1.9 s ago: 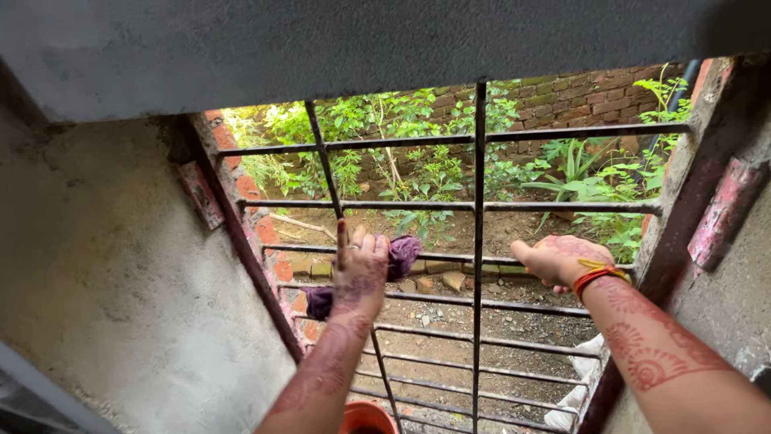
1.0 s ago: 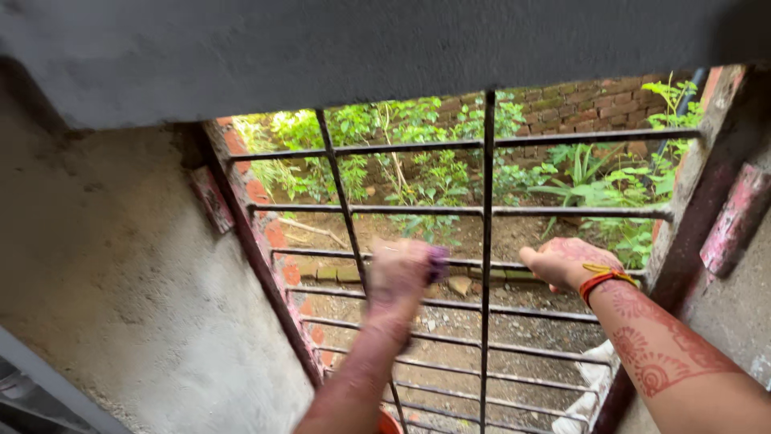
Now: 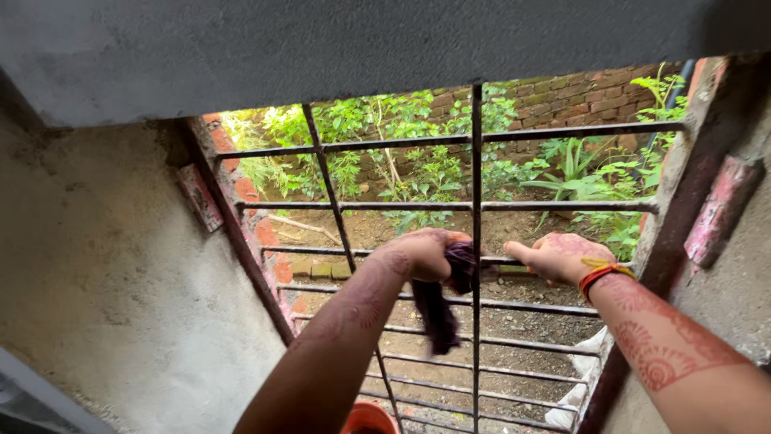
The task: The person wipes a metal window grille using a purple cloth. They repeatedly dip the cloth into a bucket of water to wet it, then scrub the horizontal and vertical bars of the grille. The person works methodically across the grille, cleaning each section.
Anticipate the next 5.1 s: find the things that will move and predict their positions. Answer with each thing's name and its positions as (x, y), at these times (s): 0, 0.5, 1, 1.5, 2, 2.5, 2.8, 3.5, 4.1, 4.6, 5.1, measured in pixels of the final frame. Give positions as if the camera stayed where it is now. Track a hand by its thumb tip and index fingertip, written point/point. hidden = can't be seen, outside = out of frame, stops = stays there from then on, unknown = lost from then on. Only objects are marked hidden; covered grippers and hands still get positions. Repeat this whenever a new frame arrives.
purple cloth: (446, 287) (432, 297) (390, 255) (401, 277) (465, 283) (435, 302) (401, 276) (411, 274) (452, 266) (465, 289) (569, 256)
left hand: (447, 281)/(474, 250) (445, 281)/(462, 267) (375, 262)/(377, 258) (401, 274)/(403, 263) (459, 279)/(462, 268) (457, 279)/(462, 248) (402, 274)/(406, 259) (416, 272)/(414, 259) (446, 275)/(451, 245) (489, 221)/(494, 230) (472, 276)/(460, 248)
right hand: (506, 247)/(535, 271) (508, 251)/(527, 267) (510, 251)/(530, 265) (514, 249)/(531, 263) (516, 246)/(537, 265) (517, 242)/(534, 258) (514, 243)/(534, 261) (514, 244)/(532, 261) (517, 239)/(532, 257) (518, 286)/(454, 291) (560, 263)/(575, 246)

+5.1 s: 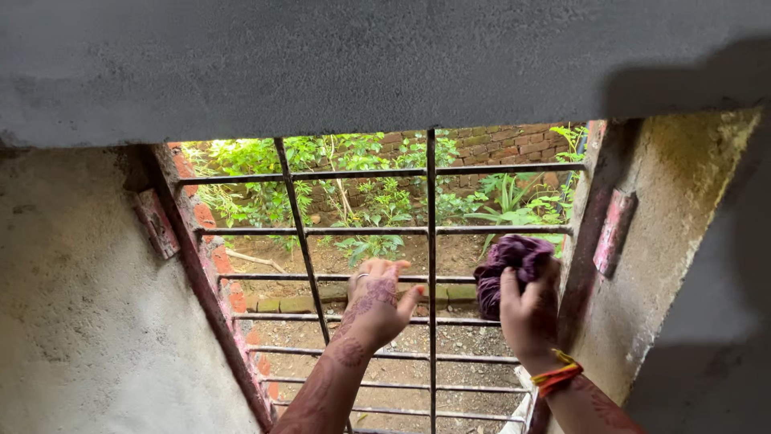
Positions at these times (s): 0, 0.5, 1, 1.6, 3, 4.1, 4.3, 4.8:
purple cloth: (508, 265) (458, 265) (466, 259) (452, 263) (479, 274) (445, 271) (479, 269) (515, 288)
left hand: (425, 288)/(413, 262) (437, 270)/(411, 269) (429, 272)/(412, 276) (436, 281)/(413, 289) (434, 275)/(408, 288) stops
right hand: (501, 272)/(513, 256) (477, 278)/(451, 264) (453, 275)/(449, 261) (452, 280)/(449, 262) (495, 289)/(488, 267) (442, 282)/(447, 272) (492, 280)/(493, 266) (494, 282)/(509, 276)

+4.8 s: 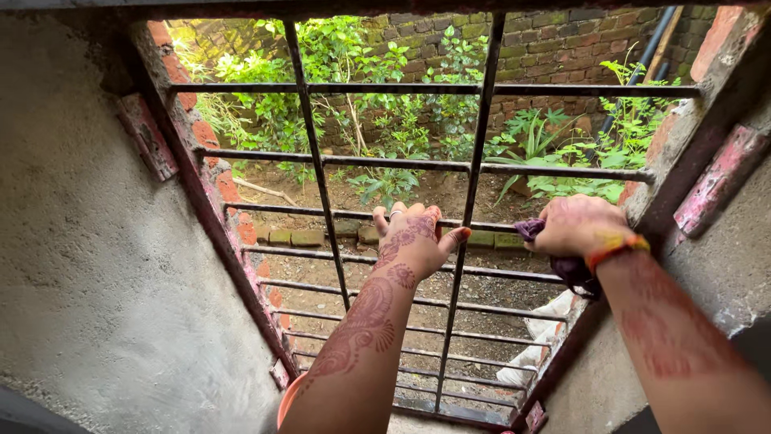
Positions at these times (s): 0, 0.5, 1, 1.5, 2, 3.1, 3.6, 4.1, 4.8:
purple cloth: (554, 251) (532, 236) (531, 235) (554, 234) (503, 228) (531, 233) (544, 231) (459, 305) (388, 216)
left hand: (469, 232)/(436, 241) (469, 234)/(434, 235) (470, 233)/(435, 232) (467, 233)/(437, 224) (462, 231)/(434, 212) (451, 224)/(437, 214) (446, 225)/(442, 213) (434, 227)/(436, 212) (397, 233)/(391, 192)
right hand: (531, 244)/(547, 237) (518, 225)/(545, 227) (532, 231)/(545, 232) (515, 245)/(527, 232) (518, 240)/(514, 223) (539, 234)/(533, 227) (557, 260)/(543, 217) (454, 274)/(443, 248) (509, 211)/(507, 214)

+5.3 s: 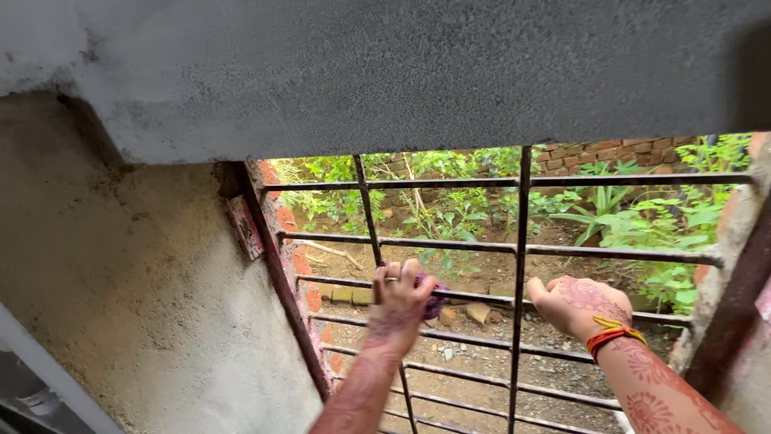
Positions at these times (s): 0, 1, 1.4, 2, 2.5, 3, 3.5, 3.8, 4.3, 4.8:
purple cloth: (430, 297) (403, 264) (407, 278) (373, 290) (425, 317) (505, 294) (510, 307) (528, 288) (515, 285) (510, 275)
left hand: (422, 302)/(430, 281) (401, 259)/(392, 260) (412, 264)/(412, 268) (374, 305)/(372, 261) (429, 299)/(426, 295) (445, 292)/(456, 288) (407, 278)/(394, 290) (408, 280)/(391, 299) (411, 276)/(392, 292) (406, 269)/(393, 291)
right hand: (536, 285)/(552, 305) (540, 283)/(558, 301) (544, 287)/(560, 306) (552, 291)/(560, 300) (547, 280)/(564, 279) (493, 292)/(520, 279) (498, 317)/(530, 302) (495, 287)/(552, 281) (509, 260)/(522, 281) (478, 264)/(549, 273)

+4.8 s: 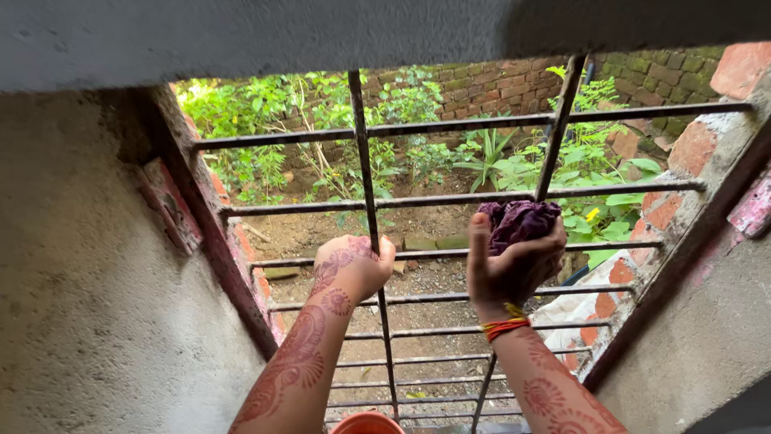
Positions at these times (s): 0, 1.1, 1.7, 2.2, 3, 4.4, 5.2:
purple cloth: (518, 225) (522, 238) (511, 237) (512, 242) (517, 237) (289, 280) (371, 271)
left hand: (389, 238)/(371, 266) (393, 244)/(369, 279) (394, 243)/(372, 272) (391, 244)/(370, 273) (393, 259)/(379, 242) (310, 276)/(277, 251) (372, 292)/(368, 249)
right hand: (481, 219)/(559, 216) (474, 236)/(557, 223) (495, 229)/(510, 238) (501, 230)/(516, 227) (513, 231)/(533, 215) (455, 239)/(457, 236) (448, 260)/(451, 273)

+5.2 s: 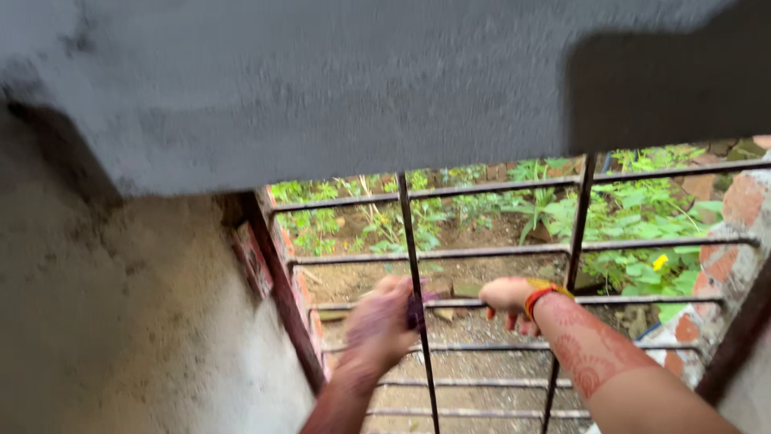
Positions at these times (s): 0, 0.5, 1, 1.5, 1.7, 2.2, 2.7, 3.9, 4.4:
purple cloth: (412, 309) (423, 307) (356, 312) (413, 273) (422, 275) (417, 275) (349, 290) (364, 301) (394, 299)
left hand: (412, 329)/(410, 288) (419, 326)/(412, 297) (353, 293)/(333, 282) (438, 271)/(392, 265) (438, 275)/(423, 273) (439, 283)/(390, 261) (366, 310)/(339, 267) (368, 307)/(363, 280) (393, 302)/(400, 283)
right hand: (489, 302)/(493, 315) (492, 293)/(500, 314) (485, 284)/(499, 308) (487, 288)/(500, 312) (486, 287)/(501, 311) (487, 289)/(499, 308) (486, 287)/(498, 308) (486, 283)/(504, 303) (481, 281)/(500, 298)

